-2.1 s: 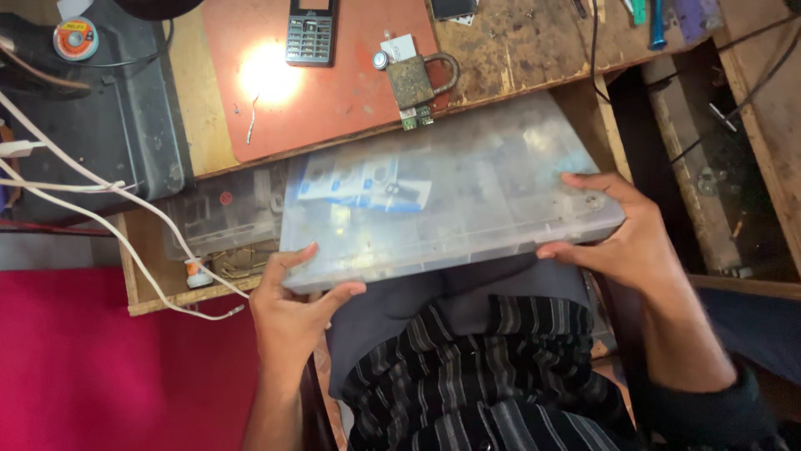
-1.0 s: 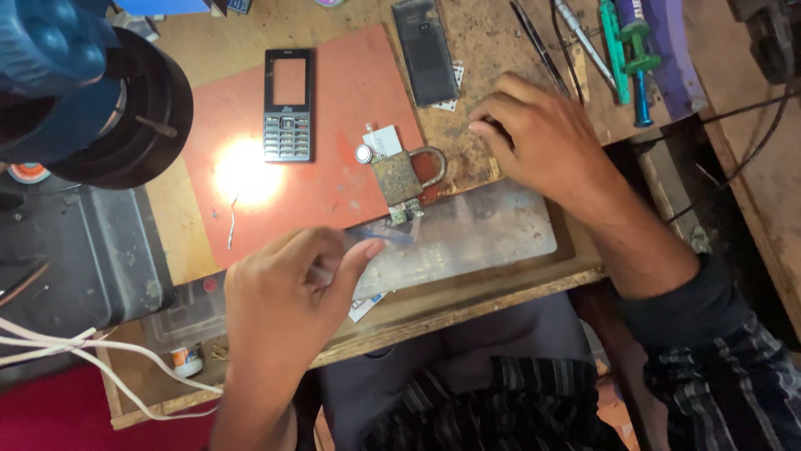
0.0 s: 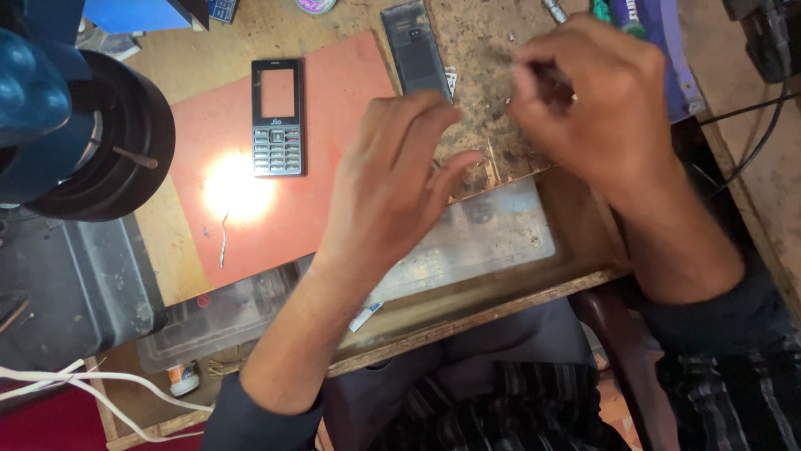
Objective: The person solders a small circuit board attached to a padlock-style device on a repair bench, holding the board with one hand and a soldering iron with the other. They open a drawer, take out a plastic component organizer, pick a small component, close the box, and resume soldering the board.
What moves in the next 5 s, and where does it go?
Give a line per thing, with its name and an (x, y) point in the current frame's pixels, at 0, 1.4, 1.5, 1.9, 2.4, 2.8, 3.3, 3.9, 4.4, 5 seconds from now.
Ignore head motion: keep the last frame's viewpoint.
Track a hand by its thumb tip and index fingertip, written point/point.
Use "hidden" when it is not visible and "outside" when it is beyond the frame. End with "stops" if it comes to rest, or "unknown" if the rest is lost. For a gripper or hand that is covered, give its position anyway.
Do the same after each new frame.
black tweezers: (551, 78) (434, 173) (434, 172) (435, 167) (438, 165) (433, 166) (414, 164) (422, 164) stops
tiny silver component: hidden (471, 152) (471, 153) (472, 152) (472, 153) (470, 156) (451, 155) (448, 163) stops
flux syringe with green plunger: (631, 25) (631, 25) (631, 25) (631, 25) (631, 25) (631, 25) (629, 49) (604, 79) (579, 109) (552, 133)
left hand: (470, 157)/(452, 117) (441, 158)/(440, 151) (443, 157)/(440, 151) (446, 153)/(441, 151) (448, 152)/(439, 153) (443, 152)/(424, 162) (422, 148)/(419, 148) (422, 158)/(412, 166) stops
right hand: (526, 70)/(531, 56) (536, 122)/(515, 122) (534, 122)/(514, 123) (534, 122)/(512, 124) (533, 124)/(509, 127) (553, 109)/(525, 113) (649, 62)/(608, 34) (763, 39)/(705, 15) (677, 58)/(555, 130) (625, 84)/(525, 150)

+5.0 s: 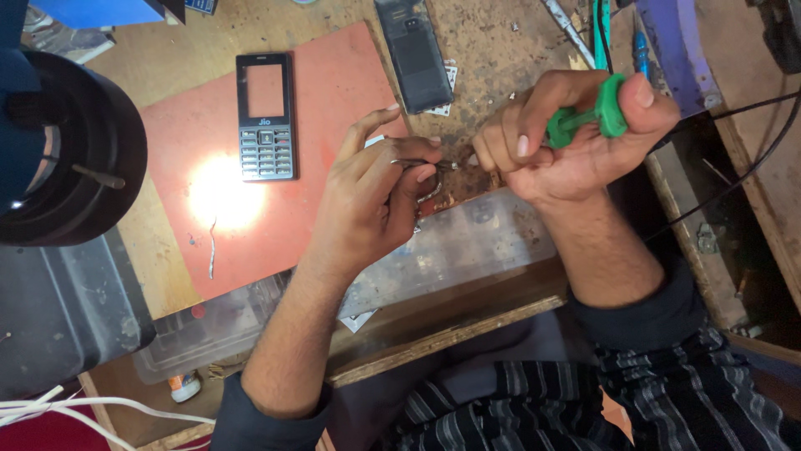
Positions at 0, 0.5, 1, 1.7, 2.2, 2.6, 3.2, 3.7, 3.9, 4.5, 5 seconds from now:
black tweezers: (422, 162) (422, 163) (421, 164) (418, 165) (418, 164) (420, 163) (419, 172) (418, 173) (415, 173) (415, 182) (417, 183)
tiny silver component: (454, 165) (454, 165) (454, 167) (452, 166) (453, 167) (456, 165) (459, 177) (457, 177) (455, 179) (459, 188) (462, 188)
flux syringe with green plunger: (561, 128) (562, 128) (559, 131) (557, 137) (550, 140) (619, 137) (637, 46) (634, 38) stops
soldering iron: hidden hidden hidden hidden hidden hidden hidden hidden hidden outside (800, 216)
left hand: (428, 164)/(416, 171) (428, 163)/(416, 172) (427, 165)/(420, 170) (425, 162)/(411, 174) (423, 163)/(416, 171) (424, 164)/(418, 170) (424, 173)/(423, 173) (421, 174)/(421, 177) (419, 175)/(418, 177) (422, 182)/(420, 187) (422, 183)/(419, 191)
right hand: (657, 78)/(539, 152) (656, 84)/(540, 153) (658, 85)/(536, 155) (650, 97)/(530, 164) (631, 108)/(528, 168) (728, 145)/(589, 159) (641, 69)/(627, 47) unknown

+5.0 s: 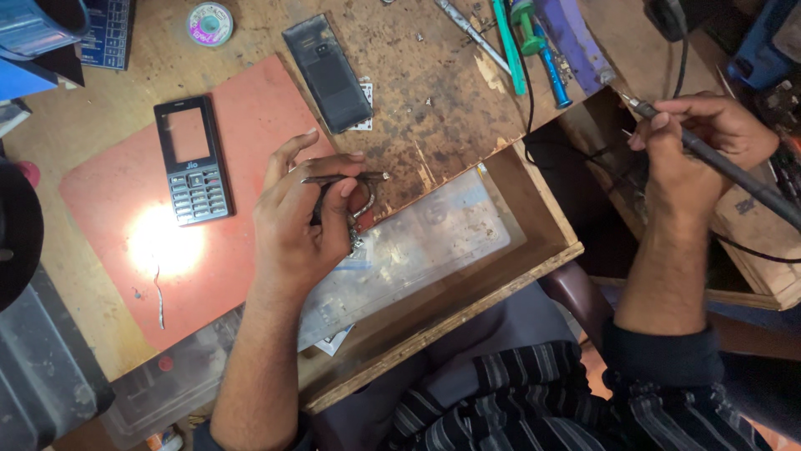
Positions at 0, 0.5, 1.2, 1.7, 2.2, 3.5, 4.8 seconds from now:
soldering iron: (703, 150) (696, 151) (699, 154) (501, 173) (489, 188) stops
right hand: (660, 100)/(664, 98) (657, 103)/(658, 106) (660, 107)/(662, 106) (450, 169)/(445, 151) (433, 178)/(430, 166) stops

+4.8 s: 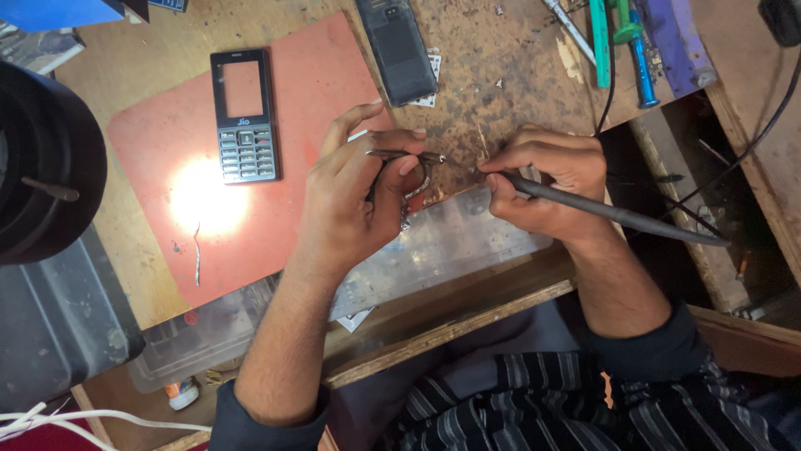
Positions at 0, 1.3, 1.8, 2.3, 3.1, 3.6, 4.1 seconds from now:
soldering iron: (553, 195) (555, 198) (556, 198) (566, 195) (740, 204) (752, 205) (748, 194)
right hand: (490, 176)/(489, 163) (491, 177)/(491, 163) (492, 174)/(491, 161) (509, 170)/(514, 151) (731, 137)/(733, 143) (740, 141)/(736, 149) (739, 139)/(734, 148)

